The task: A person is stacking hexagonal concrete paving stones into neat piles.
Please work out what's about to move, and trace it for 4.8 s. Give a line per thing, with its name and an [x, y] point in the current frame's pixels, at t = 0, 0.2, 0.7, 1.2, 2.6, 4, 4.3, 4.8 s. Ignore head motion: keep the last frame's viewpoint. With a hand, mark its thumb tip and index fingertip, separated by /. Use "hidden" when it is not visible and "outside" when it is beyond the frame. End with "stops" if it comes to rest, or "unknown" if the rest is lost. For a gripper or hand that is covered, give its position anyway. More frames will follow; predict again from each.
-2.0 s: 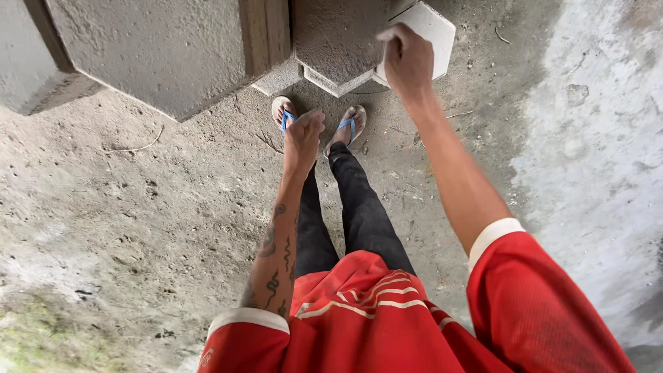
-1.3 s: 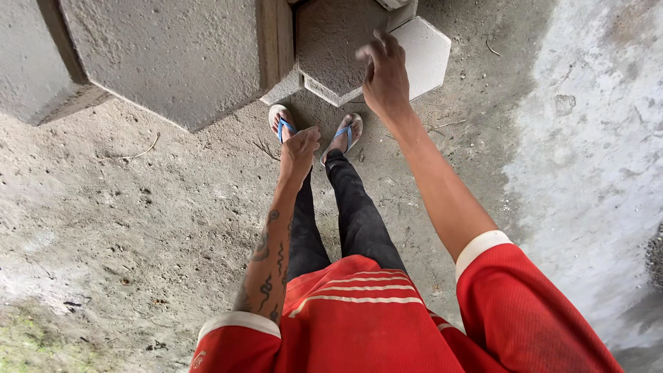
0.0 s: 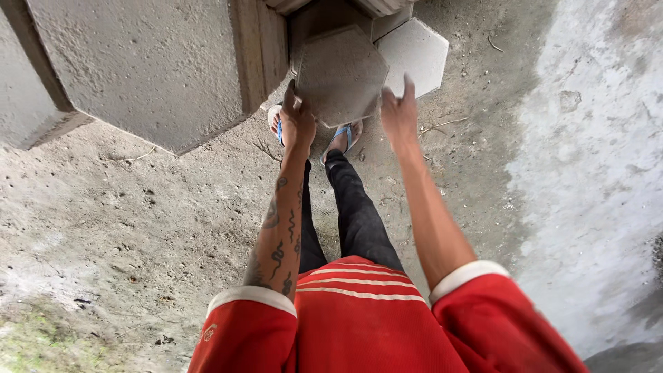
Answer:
gray hexagonal paving stone: [341, 77] [339, 79] [348, 131] outside hidden hidden hidden hidden
left hand: [303, 102]/[292, 81] [303, 116]/[289, 80] [315, 144]/[302, 112] [180, 343]/[164, 262] unknown
right hand: [384, 93]/[405, 77] [375, 64]/[399, 32] [375, 127]/[394, 106] outside/[413, 294] unknown

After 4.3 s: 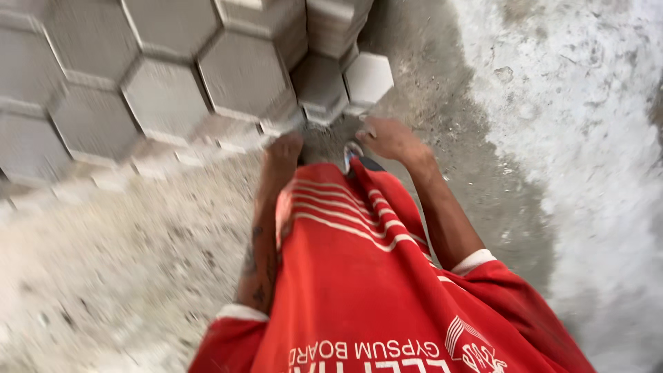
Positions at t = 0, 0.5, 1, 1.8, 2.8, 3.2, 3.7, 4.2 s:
gray hexagonal paving stone: [317, 81] [317, 81] [309, 76] [317, 106] [326, 119] [320, 107] outside outside
left hand: [299, 137]/[300, 133] [340, 164]/[341, 164] [304, 136]/[306, 143] [307, 119]/[299, 124] [312, 135]/[301, 133] [291, 138]/[274, 126] outside outside
right hand: [361, 129]/[362, 124] [365, 143]/[366, 136] [326, 75]/[335, 70] [339, 109]/[348, 97] [338, 116]/[350, 110] [353, 110]/[358, 74] outside outside

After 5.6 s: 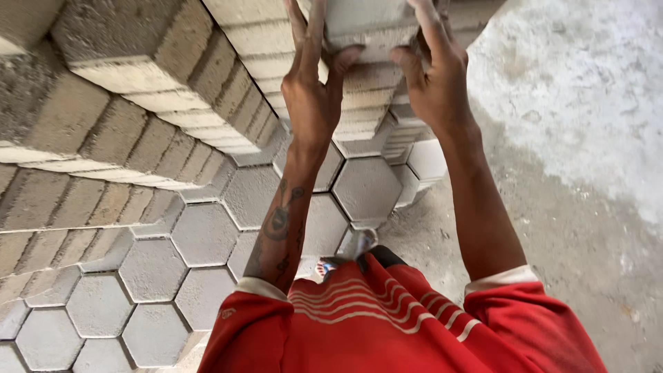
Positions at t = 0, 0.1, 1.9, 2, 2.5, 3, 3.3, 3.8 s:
gray hexagonal paving stone: [367, 189] [367, 189] [367, 189] [367, 189] [362, 189] [379, 211] [383, 206] [382, 206]
left hand: [357, 50]/[315, 6] [353, 53]/[314, 14] [344, 157]/[338, 141] [339, 182]/[338, 174] [337, 204]/[339, 198] [350, 207]/[353, 201] [363, 193]/[361, 175] [369, 189]/[361, 178]
right hand: [393, 45]/outside [393, 48]/outside [388, 134]/[389, 139] [390, 156]/[401, 139] [382, 179]/[389, 169] [407, 217]/[400, 217] [408, 220]/[406, 220] [402, 214]/[410, 220]

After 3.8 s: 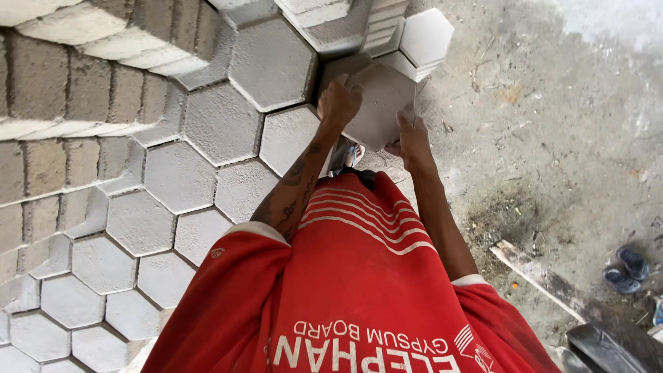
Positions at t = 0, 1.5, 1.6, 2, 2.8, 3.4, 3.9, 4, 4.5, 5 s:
gray hexagonal paving stone: [377, 106] [236, 46] [240, 46] [237, 26] [238, 37] stops
gray hexagonal paving stone: [340, 68] [340, 68] [340, 68] [340, 68] [340, 68] [340, 68] [351, 93] [350, 92] [368, 113] [375, 114]
left hand: [358, 87]/[347, 75] [246, 100]/[234, 78] [246, 100]/[237, 79] [244, 81]/[227, 56] [250, 107]/[235, 89] [311, 191]/[313, 179] [380, 154]/[376, 148] [375, 150]/[371, 146] [358, 143]/[365, 151] [389, 139]/[386, 144]
right hand: [403, 111]/[412, 116] [270, 100]/[247, 66] [267, 91]/[253, 67] [271, 77]/[245, 42] [296, 118]/[294, 83] [339, 140]/[337, 129] [382, 87]/[391, 68] [377, 78]/[387, 58] [392, 115]/[400, 112] [389, 87]/[382, 73]

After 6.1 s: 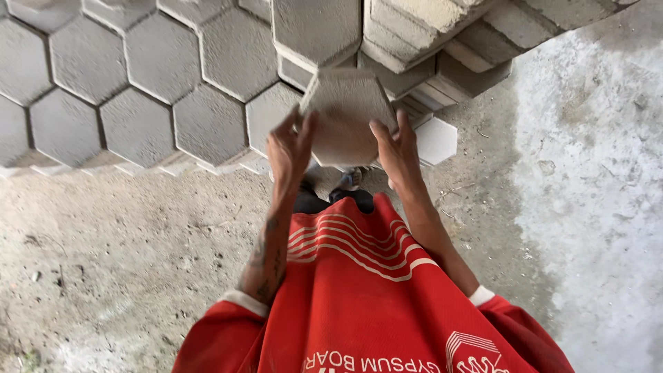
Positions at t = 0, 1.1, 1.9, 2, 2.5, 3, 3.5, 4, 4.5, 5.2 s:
gray hexagonal paving stone: [346, 117] [306, 30] [310, 14] [310, 10] outside outside outside [304, 15] stops
left hand: [313, 109]/[302, 106] [283, 81]/[264, 26] [289, 69]/[294, 31] [286, 62]/[294, 25] [277, 33]/outside [269, 42]/outside outside [247, 18]/[250, 8] [256, 12]/outside [275, 74]/[249, 25]
right hand: [376, 120]/[394, 111] [294, 84]/[326, 51] [297, 75]/[309, 41] [297, 69]/[309, 36] [296, 53]/[306, 12] [301, 52]/[320, 19] [317, 41]/[346, 43] [290, 58]/[322, 73] [304, 54]/[320, 86] [271, 73]/[332, 58]

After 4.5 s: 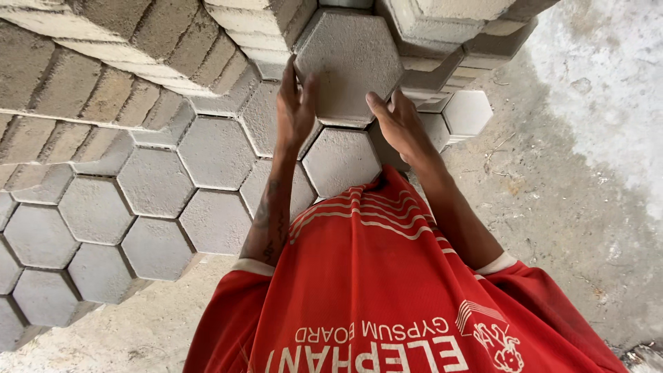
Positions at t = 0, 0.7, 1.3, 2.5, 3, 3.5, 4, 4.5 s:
gray hexagonal paving stone: [347, 65] [343, 62] [345, 32] [349, 64] hidden hidden hidden hidden
gray hexagonal paving stone: [383, 148] [383, 148] [383, 148] [383, 148] [383, 148] [401, 141] [406, 156] [408, 154]
left hand: [312, 77]/[297, 55] [333, 121]/[297, 89] [338, 91]/[300, 59] [333, 90]/[321, 63] [405, 164]/[405, 151] [394, 210]/[390, 202] [395, 182]/[380, 181] [406, 178]/[386, 179]
right hand: [371, 94]/[389, 115] [343, 124]/[387, 85] [356, 92]/[378, 75] [369, 94]/[366, 69] [435, 137]/[427, 129] [424, 137]/[426, 137] [432, 166]/[443, 158] [411, 137]/[412, 122]

